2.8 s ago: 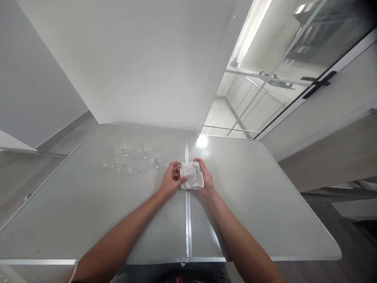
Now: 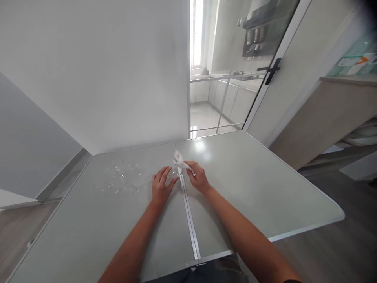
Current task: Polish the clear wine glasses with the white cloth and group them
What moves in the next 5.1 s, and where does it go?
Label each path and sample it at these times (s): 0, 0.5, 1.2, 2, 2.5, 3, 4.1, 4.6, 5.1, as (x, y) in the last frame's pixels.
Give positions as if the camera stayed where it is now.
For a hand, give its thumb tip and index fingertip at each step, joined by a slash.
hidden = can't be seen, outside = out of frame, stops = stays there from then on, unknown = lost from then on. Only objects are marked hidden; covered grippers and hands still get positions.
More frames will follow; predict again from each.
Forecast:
white cloth: (180, 161) (176, 174) (181, 175) stops
clear wine glass: (172, 171) (171, 176) (179, 176) stops
left hand: (176, 177)/(171, 169) (169, 177)/(174, 171) (181, 183)/(176, 174) stops
right hand: (187, 170)/(184, 164) (178, 178)/(174, 164) (184, 171)/(181, 160) (187, 166)/(183, 157) (187, 166)/(183, 157) (190, 164)/(186, 156) (188, 167)/(182, 162) stops

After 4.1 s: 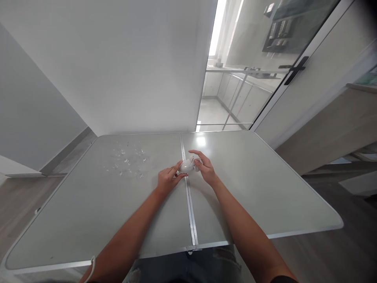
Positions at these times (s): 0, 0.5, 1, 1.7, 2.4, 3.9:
white cloth: (188, 165) (188, 164) (188, 165) (186, 159) (188, 157) (185, 154)
left hand: (185, 174)/(182, 162) (185, 174)/(181, 162) (185, 174)/(181, 162) (181, 170)/(174, 164) (182, 170)/(176, 166) (179, 167)/(173, 163)
right hand: (196, 159)/(189, 153) (195, 159)/(189, 154) (195, 158)/(190, 153) (193, 156)/(189, 154) (198, 156)/(191, 153) (186, 167)/(182, 164)

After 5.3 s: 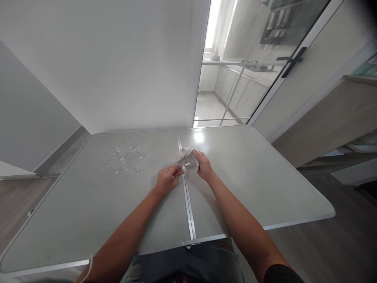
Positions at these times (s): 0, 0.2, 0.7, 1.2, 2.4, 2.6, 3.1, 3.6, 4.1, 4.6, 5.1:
white cloth: (186, 158) (184, 154) (185, 157) (179, 159) (177, 161) (180, 169) (179, 167) (179, 162) (178, 162) (188, 157) (188, 160)
clear wine glass: (186, 164) (179, 159) (182, 163) (175, 158) (169, 158) (170, 159) (169, 158) (169, 158) (169, 158) (168, 157) (174, 163)
left hand: (181, 172)/(178, 174) (177, 166)/(172, 170) (179, 170)/(177, 173) (174, 161)/(171, 162) (170, 163)/(166, 152) (167, 163)/(169, 154) (168, 162)/(166, 152) (168, 162)/(165, 152) (169, 162)/(165, 152) (168, 163)/(161, 150) (180, 172)/(171, 157)
right hand: (192, 150)/(186, 156) (191, 151)/(183, 151) (184, 156)/(181, 159) (181, 157)/(177, 161) (176, 166)/(177, 164) (175, 166)/(175, 169) (174, 166)/(176, 167) (175, 167)/(176, 166) (175, 167)/(177, 165) (189, 153)/(188, 155) (187, 154)/(187, 157)

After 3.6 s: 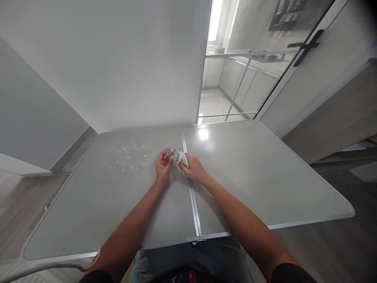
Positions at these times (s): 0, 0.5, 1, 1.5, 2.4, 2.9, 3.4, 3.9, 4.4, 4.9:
white cloth: (183, 159) (183, 159) (193, 154) (192, 158) (196, 152) (188, 158) (220, 149) (218, 149) (227, 162) (144, 172)
clear wine glass: (173, 155) (173, 155) (172, 155) (178, 161) (177, 158) (179, 158) (221, 139) (219, 138) (217, 141) (217, 141)
left hand: (172, 159)/(169, 149) (173, 160)/(169, 149) (172, 160)/(165, 148) (184, 169)/(175, 154) (181, 164)/(171, 150) (183, 168)/(173, 148) (177, 160)/(178, 156) (177, 159)/(179, 159) (177, 160)/(180, 161) unknown
right hand: (179, 164)/(181, 163) (180, 164)/(181, 162) (193, 150)/(192, 152) (191, 152)/(191, 154) (189, 154)/(190, 151) (189, 160)/(187, 158) (218, 142)/(220, 147) (217, 144)/(219, 148) (219, 158)/(225, 160) (142, 177)/(144, 176)

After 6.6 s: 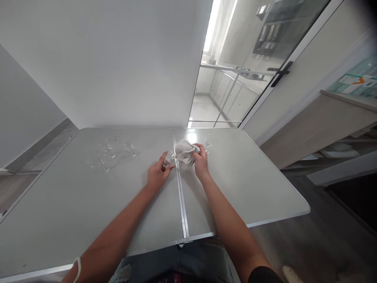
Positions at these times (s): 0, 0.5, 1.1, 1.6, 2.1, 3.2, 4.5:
white cloth: (187, 153) (189, 155) (188, 159) (187, 157) (184, 154) (183, 163) (183, 166)
clear wine glass: (172, 160) (173, 160) (172, 161) (173, 161) (175, 161) (180, 165) (179, 168)
left hand: (174, 166)/(167, 153) (175, 167)/(170, 154) (173, 165)/(167, 153) (173, 165)/(166, 154) (174, 167)/(169, 156) (175, 168)/(176, 160) (180, 173)/(179, 173)
right hand: (193, 153)/(193, 148) (198, 148)/(200, 151) (195, 148)/(195, 152) (192, 149)/(196, 154) (187, 152)/(192, 157) (185, 152)/(185, 157) (186, 155)/(178, 151)

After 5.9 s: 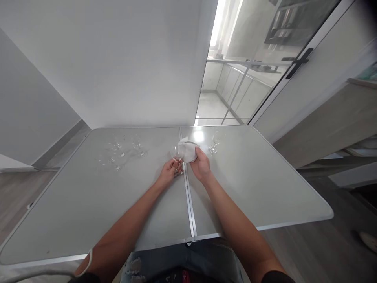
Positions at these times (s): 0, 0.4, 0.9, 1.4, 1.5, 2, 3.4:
white cloth: (187, 150) (186, 153) (180, 150) (186, 156) (188, 153) (180, 158) (186, 156)
clear wine glass: (178, 156) (179, 156) (178, 157) (190, 164) (187, 159) (174, 156) (169, 158)
left hand: (178, 160)/(182, 164) (177, 162)/(177, 170) (179, 162)/(177, 168) (185, 171)/(181, 173) (183, 166)/(180, 172) (177, 161)/(176, 168) (177, 162)/(166, 153)
right hand: (193, 148)/(188, 149) (194, 148)/(187, 148) (182, 162)/(180, 162) (193, 150)/(193, 156) (196, 147)/(193, 152) (177, 164)/(178, 167) (181, 159)/(182, 153)

